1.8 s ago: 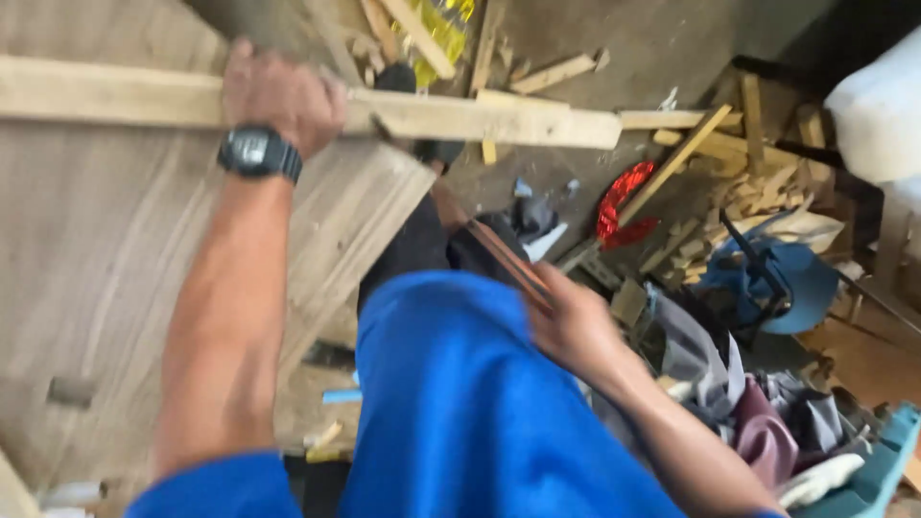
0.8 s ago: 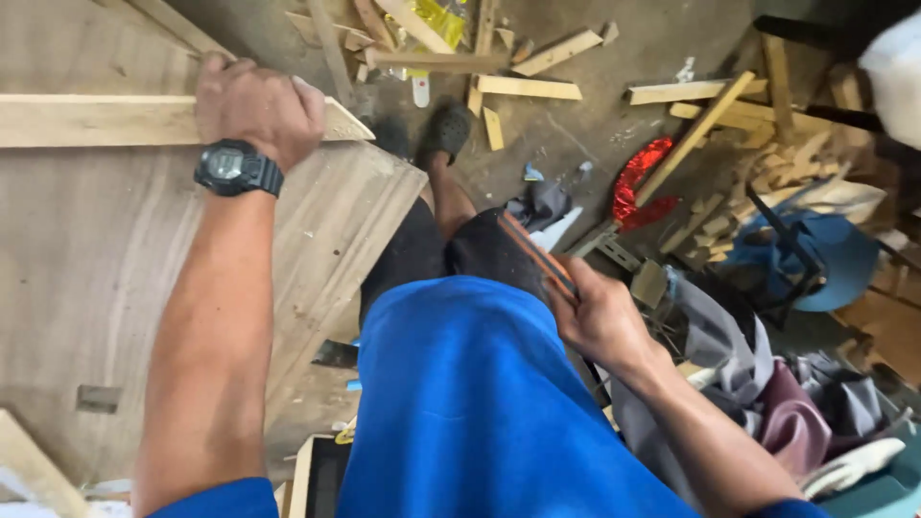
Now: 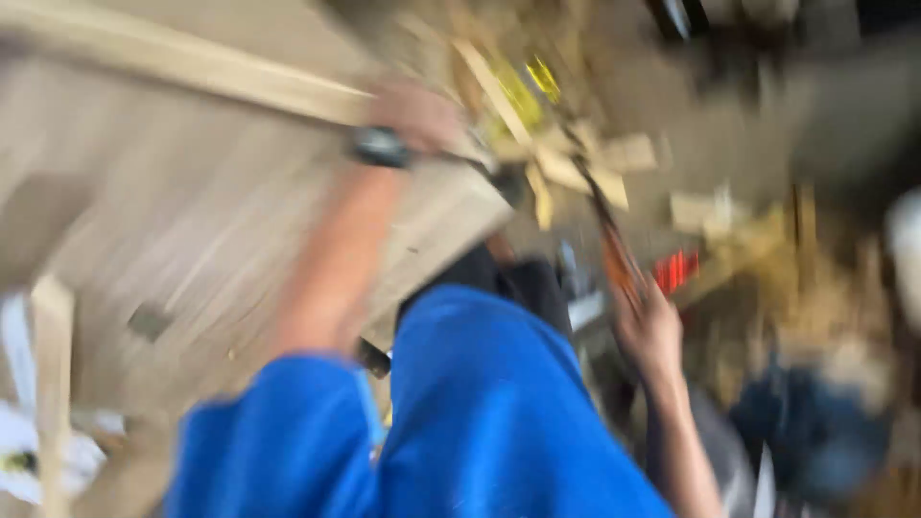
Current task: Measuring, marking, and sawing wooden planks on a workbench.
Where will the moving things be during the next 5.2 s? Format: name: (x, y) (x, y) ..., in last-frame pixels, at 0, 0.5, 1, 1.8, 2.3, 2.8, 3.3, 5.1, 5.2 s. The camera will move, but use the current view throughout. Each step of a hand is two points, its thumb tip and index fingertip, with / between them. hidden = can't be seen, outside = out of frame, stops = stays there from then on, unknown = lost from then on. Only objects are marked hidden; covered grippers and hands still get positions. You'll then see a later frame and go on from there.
hand saw with orange handle: (604, 223) (603, 222) (540, 296) (419, 350) (275, 332) (289, 355) stops
pale wooden plank: (216, 69) outside (73, 323) outside (213, 516) (209, 497) (39, 509) hidden hidden
long square-ended wooden plank: hidden hidden hidden outside outside outside outside (3, 212) outside
left hand: (443, 117)/(437, 121) (478, 121)/(475, 80) (406, 356)/(424, 370) outside outside outside (245, 509)/(248, 491) outside outside
right hand: (616, 290)/(625, 268) (628, 279)/(639, 282) (574, 308)/(589, 324) (476, 370)/(475, 330) (348, 348)/(340, 322) (248, 434)/(258, 417) outside outside outside

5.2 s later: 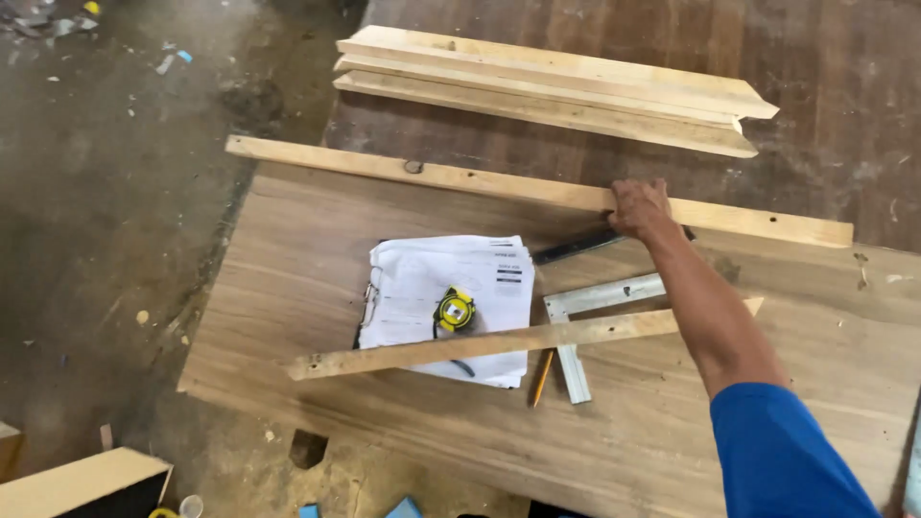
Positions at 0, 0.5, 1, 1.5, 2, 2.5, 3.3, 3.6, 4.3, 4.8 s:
long square-ended wooden plank: (532, 190) (471, 227) (519, 441) (437, 489) (483, 424) (473, 431) (504, 452) (499, 451) (508, 444) (509, 448)
wooden plank with mitred ends: (530, 338) (530, 338) (530, 338) (530, 338) (530, 338) (528, 344) (610, 482) (611, 472) (588, 441) (577, 440)
left hand: (313, 231)/(244, 234) outside outside outside (514, 467)/(513, 436) (474, 364)/(465, 333) (510, 476)/(510, 441) (515, 471)/(522, 439) (534, 457)/(521, 426) (523, 440)/(517, 420)
right hand: (608, 218)/(616, 193) (563, 320)/(594, 330) outside outside (645, 490)/(653, 465) (631, 505)/(645, 490) outside/(689, 476) (675, 489)/(682, 471) (664, 469)/(680, 437) (662, 468)/(676, 438)

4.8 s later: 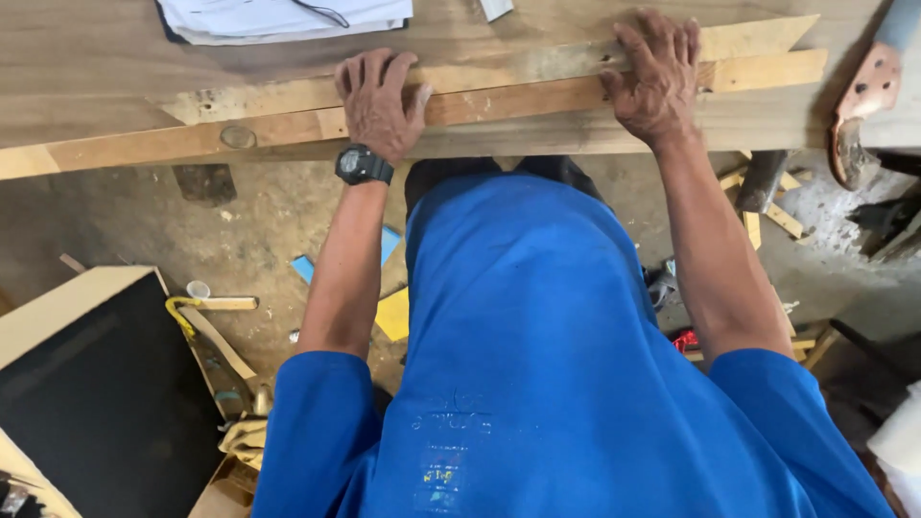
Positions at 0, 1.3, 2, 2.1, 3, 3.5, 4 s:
long square-ended wooden plank: (424, 112) (449, 114) stops
wooden plank with mitred ends: (497, 69) (478, 64) (483, 50) (479, 57) (486, 60) (516, 79) (513, 60)
left hand: (428, 85)/(414, 61) (465, 60)/(445, 57) (454, 44)/(437, 50) (453, 50)/(440, 50) (456, 43)/(432, 59) (464, 99)/(444, 68) (472, 93)/(444, 34)
right hand: (599, 69)/(618, 27) (526, 50)/(545, 32) (540, 42)/(543, 39) (548, 70)/(544, 44) (529, 50)/(543, 47) (609, 70)/(623, 51) (603, 75)/(615, 34)

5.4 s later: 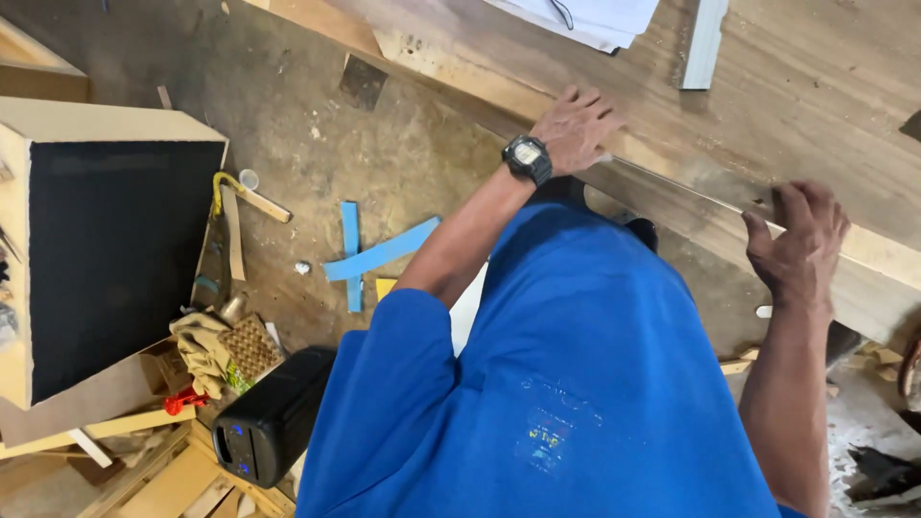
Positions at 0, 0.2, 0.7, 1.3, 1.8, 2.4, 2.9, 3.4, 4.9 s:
long square-ended wooden plank: (525, 115) (525, 115) (533, 122) (548, 126) (540, 119) (519, 102) (521, 103) (532, 121) (512, 106)
wooden plank with mitred ends: (662, 161) (656, 158) (657, 171) (655, 158) (672, 163) (682, 172) (671, 170) (652, 167) (622, 133)
left hand: (612, 150)/(625, 120) (603, 159)/(620, 119) (592, 150)/(607, 125) (596, 150)/(612, 122) (588, 147)/(609, 112) (580, 151)/(595, 111) (576, 150)/(590, 109) (576, 141)/(585, 135) (522, 117)/(536, 83)
right hand: (752, 218)/(775, 193) (744, 226)/(771, 193) (751, 226)/(768, 207) (747, 213)/(768, 188) (771, 209)/(764, 195) (760, 203)/(756, 198) (755, 204)/(755, 197) (727, 209)/(737, 186) (741, 208)/(763, 176)

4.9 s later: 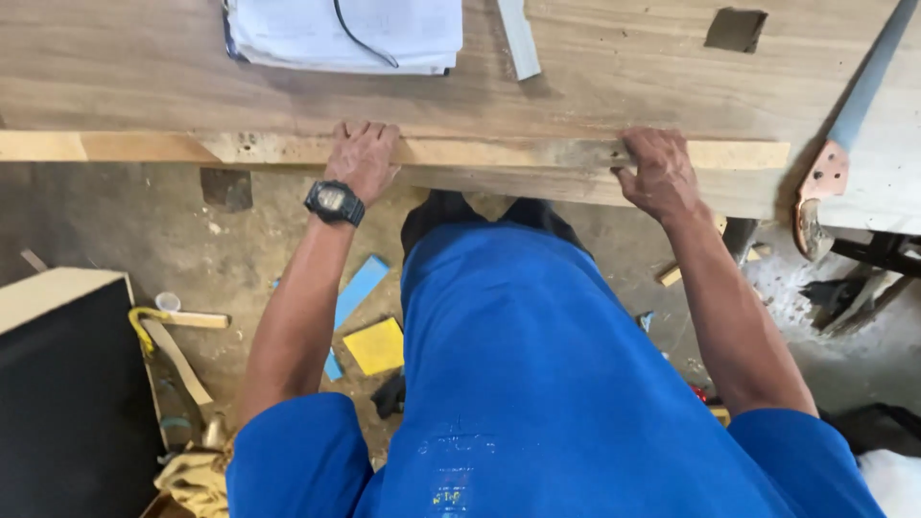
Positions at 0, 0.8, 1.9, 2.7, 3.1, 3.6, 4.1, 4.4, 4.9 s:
wooden plank with mitred ends: (489, 151) (478, 165) (608, 168) (642, 167) (610, 169) (593, 169) stops
orange pencil: hidden outside (783, 294) (801, 229) (801, 241) (802, 224) (779, 196) (752, 228) (751, 228)
left hand: (397, 171)/(394, 137) (389, 164)/(398, 154) (692, 159)/(687, 138) (726, 190)/(693, 157) (697, 180)/(694, 157) (689, 181)/(684, 154) (682, 183)/(689, 159) (688, 182)/(692, 157) (695, 182)/(691, 156)
right hand: (615, 174)/(619, 142) outside (785, 285)/(785, 284) (824, 219)/(818, 209) (815, 233)/(813, 222) (818, 217)/(816, 206) (794, 190)/(802, 176) (776, 209)/(765, 206) (771, 211)/(765, 202)

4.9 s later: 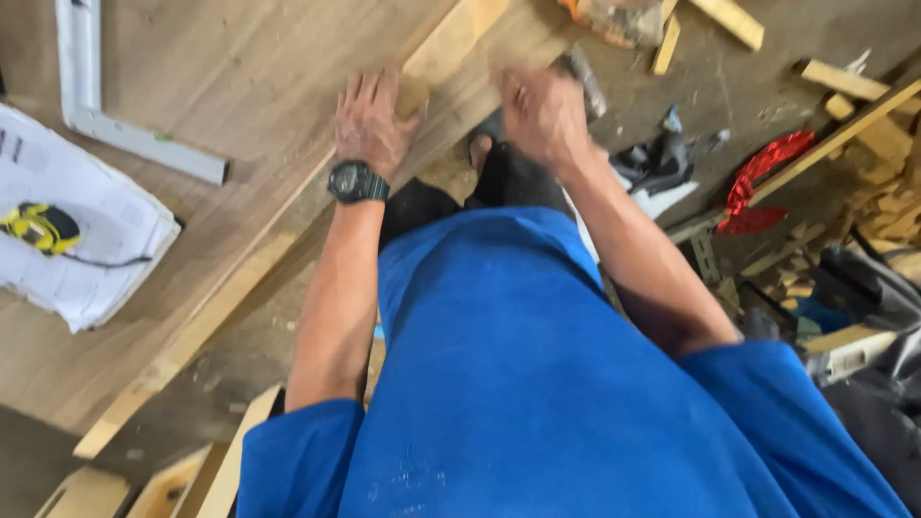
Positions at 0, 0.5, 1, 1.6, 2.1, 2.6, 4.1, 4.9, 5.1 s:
wooden plank with mitred ends: (311, 199) (339, 186) (317, 188) (293, 217) (294, 217) (303, 225) (311, 218) (234, 228) (232, 218)
orange pencil: (515, 89) (452, 52) (385, 14) (384, 21) (381, 22) hidden hidden (75, 410) (111, 419)
left hand: (425, 93)/(396, 72) (456, 82)/(461, 81) (438, 94)/(394, 47) (253, 283)/(230, 261) (254, 283)/(232, 263) (262, 283)/(231, 263) (228, 241)/(238, 241) (203, 195)/(229, 217) (199, 198)/(218, 206)
right hand: (497, 73)/(491, 61) (469, 53)/(446, 30) (384, 20)/(373, 8) (387, 12)/(366, 12) (384, 18)/(363, 16) (400, 37)/outside (403, 50)/outside (77, 410)/(76, 407) (125, 417)/(126, 419)

